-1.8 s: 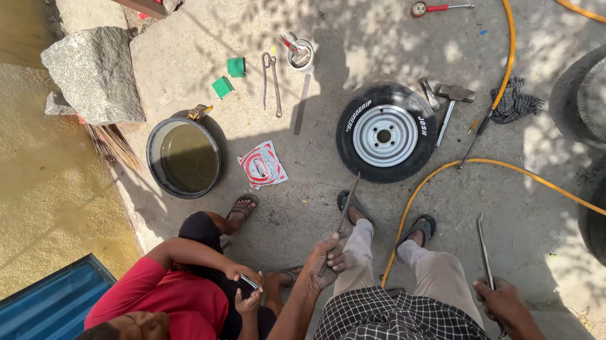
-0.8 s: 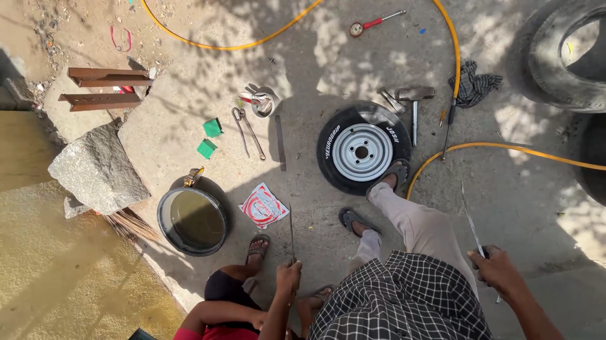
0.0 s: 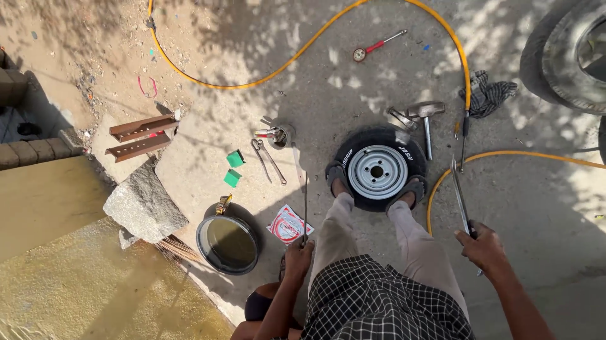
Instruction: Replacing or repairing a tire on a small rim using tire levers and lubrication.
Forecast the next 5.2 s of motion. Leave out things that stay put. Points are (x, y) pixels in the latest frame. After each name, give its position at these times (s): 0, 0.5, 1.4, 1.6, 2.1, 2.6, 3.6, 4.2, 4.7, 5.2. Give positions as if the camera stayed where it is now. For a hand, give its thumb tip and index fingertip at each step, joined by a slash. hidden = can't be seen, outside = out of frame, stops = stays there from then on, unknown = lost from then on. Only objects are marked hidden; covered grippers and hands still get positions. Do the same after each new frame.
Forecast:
dark flat tire lever: (306, 212) (346, 146) (349, 125) (355, 118) (354, 118) (352, 126) (348, 136) (350, 135) (356, 148) (355, 148)
long chrome tire lever: (464, 212) (404, 156) (392, 130) (390, 129) (387, 127) (386, 134) (377, 120) (381, 135) (378, 143) (378, 145)
left hand: (311, 238)/(305, 233) (347, 163)/(342, 169) (338, 128)/(338, 128) (344, 116)/(343, 116) (350, 122)/(348, 126) (347, 126)/(342, 128) (350, 144)/(346, 151) (350, 151)/(347, 157) (358, 161)/(354, 165) (355, 165)/(352, 168)
right hand: (458, 230)/(467, 227) (408, 171)/(410, 163) (392, 137)/(394, 136) (393, 138)/(395, 138) (390, 138)/(392, 135) (388, 145)/(391, 142) (383, 121)/(384, 122) (380, 141)/(388, 147) (378, 153)/(385, 162) (381, 157)/(386, 161)

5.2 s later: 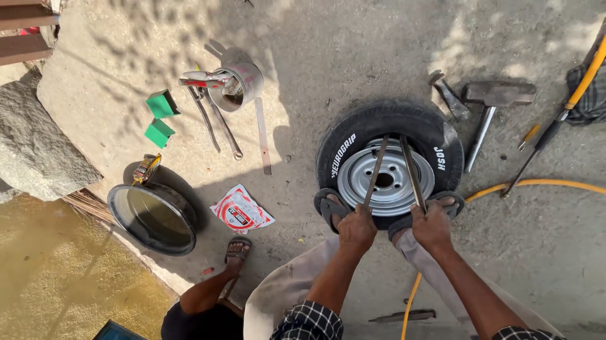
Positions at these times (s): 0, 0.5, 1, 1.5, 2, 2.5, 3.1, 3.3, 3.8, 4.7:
dark flat tire lever: (375, 177) (371, 180) (370, 183) (373, 184) (385, 178) (383, 178) (376, 181) (367, 182) (357, 180) (351, 168)
long chrome tire lever: (414, 178) (416, 186) (445, 183) (437, 193) (469, 196) (450, 182) (446, 182) (442, 186) (445, 183) (449, 172)
left hand: (370, 208)/(364, 211) (363, 219)/(356, 214) (363, 220)/(355, 213) (371, 208)/(365, 203) (374, 207)/(367, 196) (377, 222)/(366, 205) (370, 224)/(359, 209) (363, 216)/(354, 210) (350, 216)/(345, 213) (358, 198)/(349, 193)
right hand: (415, 203)/(421, 206) (421, 218)/(432, 215) (469, 215)/(479, 219) (452, 214)/(458, 202) (480, 225)/(489, 208) (453, 198)/(460, 193) (445, 194)/(451, 188) (443, 192)/(448, 188) (453, 193)/(456, 186) (448, 181)/(461, 177)

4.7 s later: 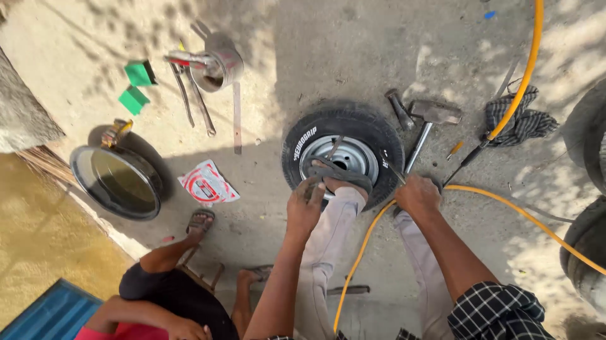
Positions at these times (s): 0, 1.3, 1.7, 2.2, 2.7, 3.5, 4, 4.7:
long chrome tire lever: (401, 179) (406, 172) (422, 161) (382, 198) (346, 171) (321, 143) (317, 136) (313, 149)
left hand: (324, 189)/(316, 183) (403, 163)/(400, 169) (415, 149)/(404, 162) (388, 168)/(386, 175) (362, 169)/(357, 169) (332, 142)/(335, 146) (333, 137)/(334, 143) (325, 146)/(324, 145)
right hand: (399, 186)/(409, 185) (434, 178)/(439, 175) (453, 162)/(462, 166) (374, 194)/(370, 205) (337, 187)/(335, 189) (427, 208)/(434, 205) (411, 214)/(415, 207) (420, 206)/(423, 198)

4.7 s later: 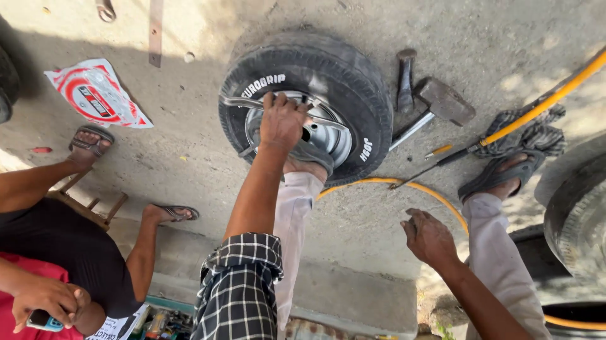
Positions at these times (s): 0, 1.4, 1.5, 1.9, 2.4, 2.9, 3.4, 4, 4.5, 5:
long chrome tire lever: (284, 111) (383, 187) (385, 187) (380, 211) (340, 175) (309, 166) (348, 207) (396, 199) (396, 239) (389, 237)
left hand: (304, 112)/(302, 109) (389, 177)/(363, 178) (390, 178)/(360, 179) (381, 191)/(372, 187) (334, 188)/(332, 188) (274, 180)/(267, 163) outside/(241, 332) outside/(261, 331) (407, 262)/(383, 243) (399, 244)/(386, 234)
right hand: (405, 223)/(410, 212) (409, 205)/(412, 209) (410, 204)/(411, 212) (393, 224)/(376, 243) (311, 180)/(299, 186) (305, 141)/(289, 147) (337, 203)/(328, 210) (379, 231)/(386, 227) (405, 266)/(399, 265) (398, 262)/(390, 268)

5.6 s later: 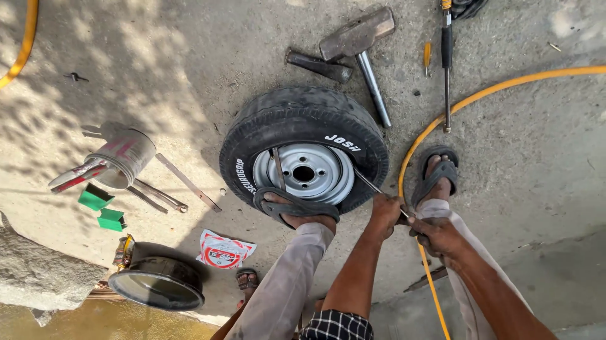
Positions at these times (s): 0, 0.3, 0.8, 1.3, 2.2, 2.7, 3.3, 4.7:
long chrome tire lever: (390, 201) (369, 205) (334, 207) (455, 249) (597, 290) outside outside (490, 247)
left hand: (401, 201)/(397, 203) (380, 206)/(379, 211) (345, 203)/(328, 194) unknown
right hand: (410, 220)/(413, 235) (376, 227)/(374, 240) (328, 241)/(323, 249) (458, 272)/(460, 278) outside outside outside (515, 297)/(516, 281)

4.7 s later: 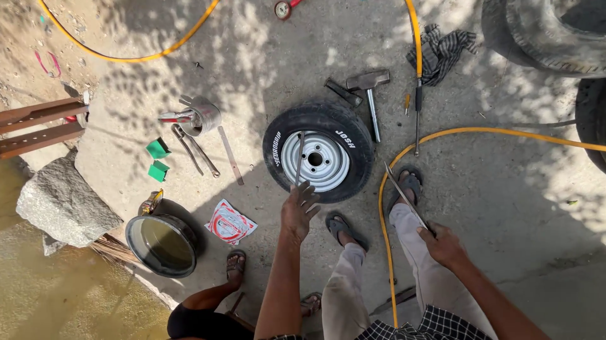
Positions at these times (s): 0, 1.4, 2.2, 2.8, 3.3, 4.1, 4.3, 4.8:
small black tire on silver rim: (318, 153) (318, 153) (318, 153) (318, 153) (303, 154) (288, 146) stops
dark flat tire lever: (299, 162) (298, 141) (399, 105) (428, 100) stops
long chrome tire lever: (410, 203) (388, 153) (405, 173) (451, 161) (367, 170) (364, 163) (361, 162) (357, 133)
left hand: (291, 186)/(307, 183) (306, 158)/(292, 152) (375, 142)/(376, 130) (326, 136)/(319, 135) (324, 169)/(310, 155) (311, 141)/(291, 139) (308, 138)/(286, 141) (301, 138)/(290, 141)
right hand: (419, 229)/(425, 230) (378, 204)/(396, 181) (389, 204)/(405, 182) (421, 200)/(443, 188) (368, 194)/(378, 191) (374, 192)/(376, 192) (373, 183)/(383, 184) (372, 140)/(388, 147)

